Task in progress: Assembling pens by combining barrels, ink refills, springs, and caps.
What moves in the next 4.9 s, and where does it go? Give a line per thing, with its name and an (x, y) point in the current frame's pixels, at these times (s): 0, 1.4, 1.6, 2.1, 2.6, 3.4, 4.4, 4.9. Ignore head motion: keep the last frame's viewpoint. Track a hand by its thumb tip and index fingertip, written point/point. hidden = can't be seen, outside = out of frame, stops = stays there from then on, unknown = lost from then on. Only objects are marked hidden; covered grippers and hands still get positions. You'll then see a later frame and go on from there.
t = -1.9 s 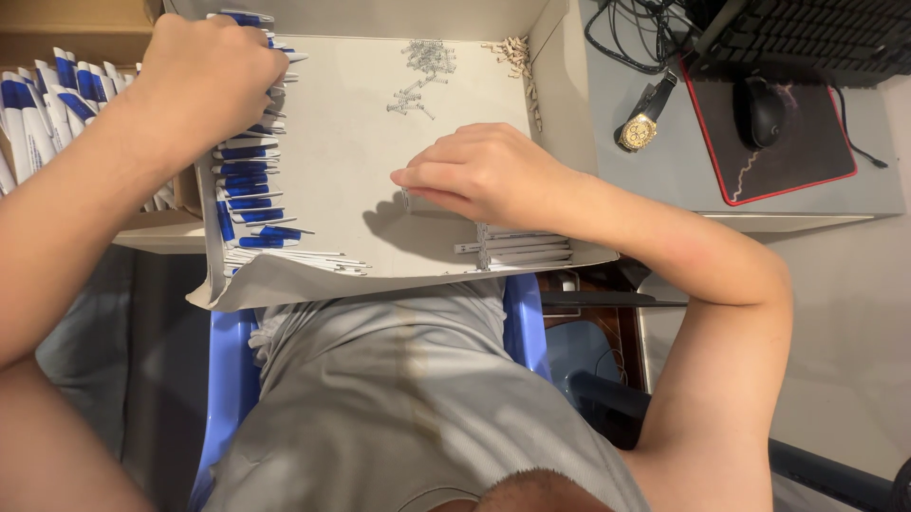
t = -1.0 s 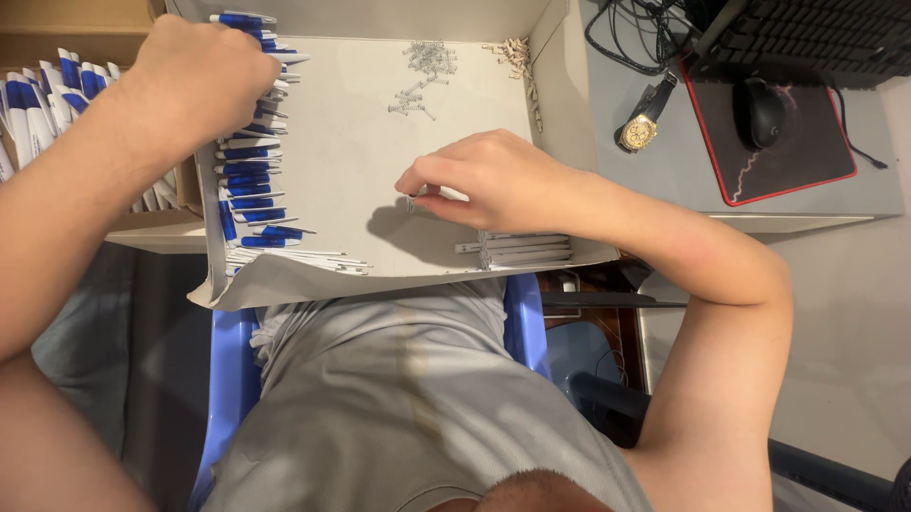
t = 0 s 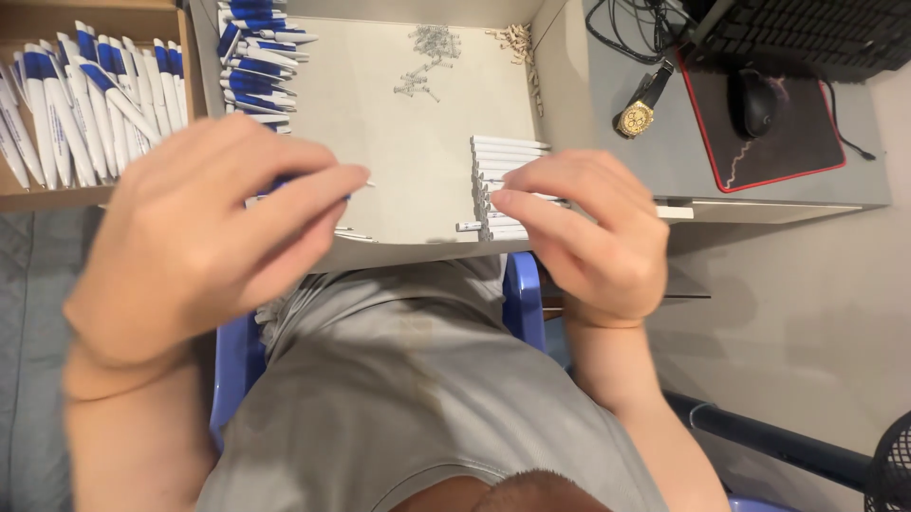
blue pen cap with white clip: (285, 182) (416, 192) stops
white printed pen barrel: (548, 201) (508, 218) (504, 213) (495, 209) (500, 211) hidden (489, 200) (487, 205)
left hand: (341, 195)/(351, 177) (435, 195)/(433, 187) stops
right hand: (531, 187)/(494, 198) (471, 183)/(450, 180) (468, 179)/(447, 177) (456, 181)/(444, 175) (456, 183)/(456, 188) (450, 192)/(449, 181) (464, 188)/(449, 175) (455, 194)/(450, 185)

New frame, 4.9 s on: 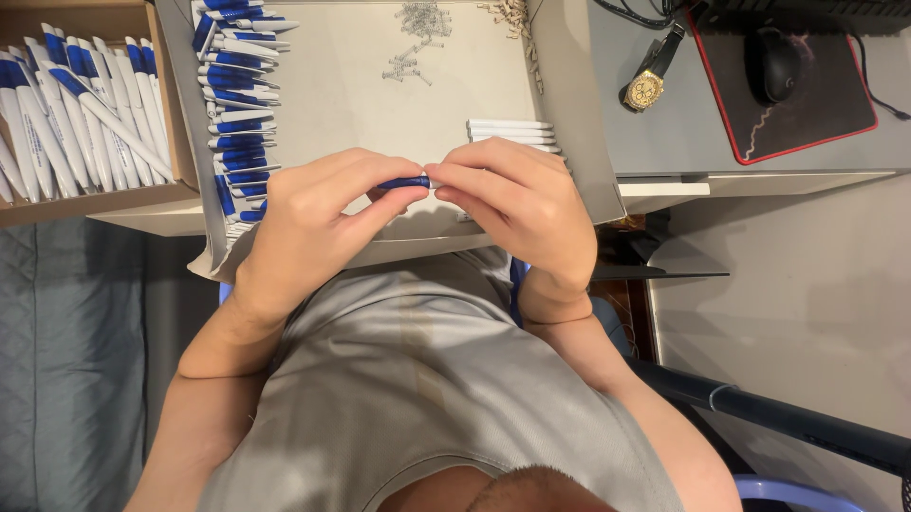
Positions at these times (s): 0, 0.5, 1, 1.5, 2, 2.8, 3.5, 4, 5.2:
blue pen cap with white clip: (403, 182) (403, 182) (414, 187) (346, 161) (360, 168) (366, 179) (370, 185) (373, 198) (348, 178)
white printed pen barrel: (477, 192) (475, 191) (485, 197) (455, 151) (458, 163) (465, 169) (469, 173) (468, 179) (452, 155)
left hand: (422, 187)/(418, 175) (423, 189)/(418, 175) (423, 195)/(429, 177) (377, 153)/(381, 152) (384, 163)/(397, 152) (404, 182)/(406, 161) (405, 191)/(403, 168) (405, 208)/(406, 180) (383, 172)/(385, 172)
right hand: (441, 181)/(434, 171) (441, 182)/(428, 167) (438, 181)/(440, 178) (495, 162)/(498, 143) (498, 163)/(497, 152) (513, 152)/(500, 171) (517, 156)/(502, 164) (513, 164)/(498, 167) (496, 164)/(505, 131)

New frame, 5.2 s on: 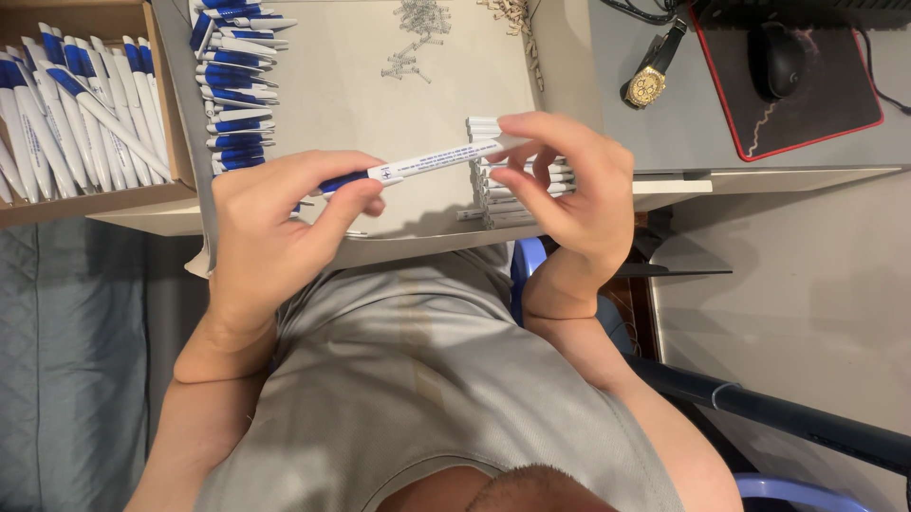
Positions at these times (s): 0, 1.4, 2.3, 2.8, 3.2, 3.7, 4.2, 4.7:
blue pen cap with white clip: (343, 181) (358, 190) (351, 184) (355, 188) (360, 192) (360, 194) (344, 189) (360, 187)
white printed pen barrel: (448, 156) (460, 183) (456, 170) (459, 178) (460, 185) (464, 180) (449, 174) (461, 168)
left hand: (378, 174)/(381, 175) (401, 198)/(396, 175) (396, 188)/(390, 166) (397, 191)/(392, 172) (403, 199)/(398, 178) (400, 202)/(395, 176) (361, 183)/(387, 161) (365, 178)/(380, 153)
right hand: (493, 165)/(501, 132) (532, 176)/(529, 205) (499, 162)/(502, 158) (510, 166)/(506, 183) (520, 175)/(519, 208) (515, 160)/(515, 196) (510, 152)/(506, 163) (501, 153)/(505, 154)

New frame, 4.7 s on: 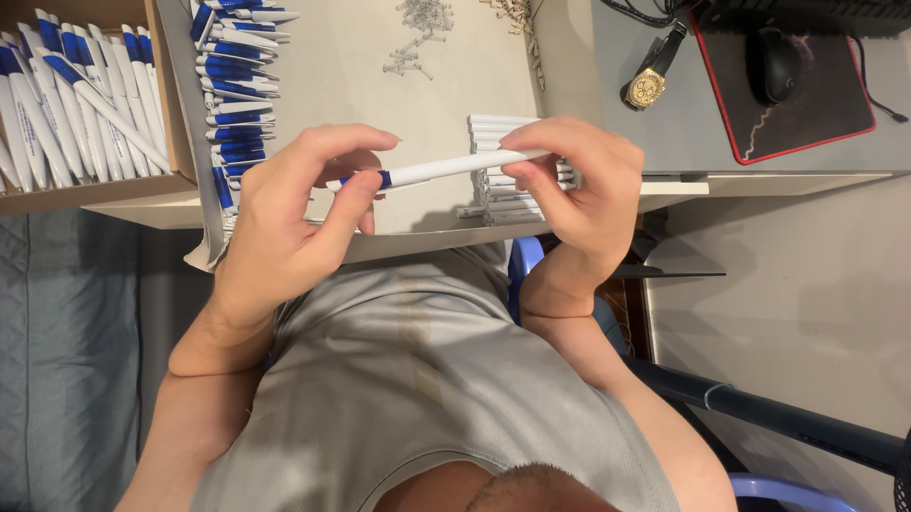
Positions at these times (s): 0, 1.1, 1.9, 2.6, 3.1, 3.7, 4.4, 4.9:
left hand: (371, 172)/(387, 147) (382, 172)/(381, 142) (381, 162)/(385, 164) (392, 183)/(384, 152) (375, 174)/(377, 151) (372, 169)/(369, 140) (375, 165)/(373, 156) (374, 166)/(373, 162)
right hand: (507, 149)/(510, 151) (512, 160)/(512, 172) (526, 168)/(525, 207) (514, 148)/(520, 153) (518, 148)/(525, 146) (522, 146)/(520, 148) stops

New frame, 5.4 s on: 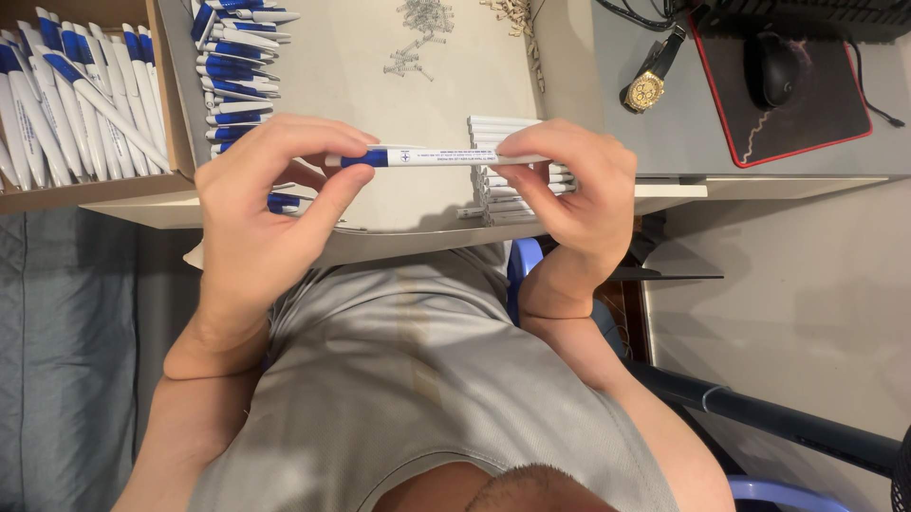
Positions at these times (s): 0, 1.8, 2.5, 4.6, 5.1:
blue pen cap with white clip: (363, 158) (291, 164) outside hidden hidden
white printed pen barrel: (467, 156) (403, 167) hidden hidden hidden
left hand: (365, 156)/(359, 154) (296, 162)/(260, 145) outside/(13, 113) (130, 68)/(112, 29) (132, 76)/(122, 34)
right hand: (502, 152)/(508, 154) (493, 161)/(475, 160) (531, 150)/(484, 158) unknown

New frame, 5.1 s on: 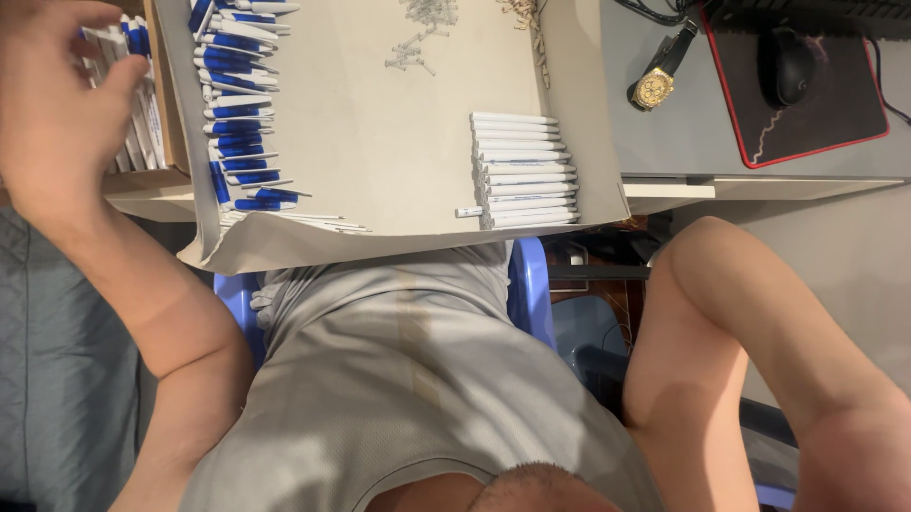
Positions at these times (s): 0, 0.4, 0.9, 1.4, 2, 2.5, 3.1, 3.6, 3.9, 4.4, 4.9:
thin white ink refill: hidden hidden hidden hidden hidden (324, 223) (349, 210) (382, 40) (428, 51) (435, 67) (438, 59)
left hand: (131, 61)/(121, 17) (113, 32)/(87, 29) (247, 67)/(207, 70) (312, 152)/(306, 153) (310, 220)/(299, 211) (303, 210)/(295, 220) (333, 199)/(320, 203) (388, 83)/(377, 66) (406, 63)/(407, 46) (420, 71)/(405, 64) (415, 58)/(408, 54)

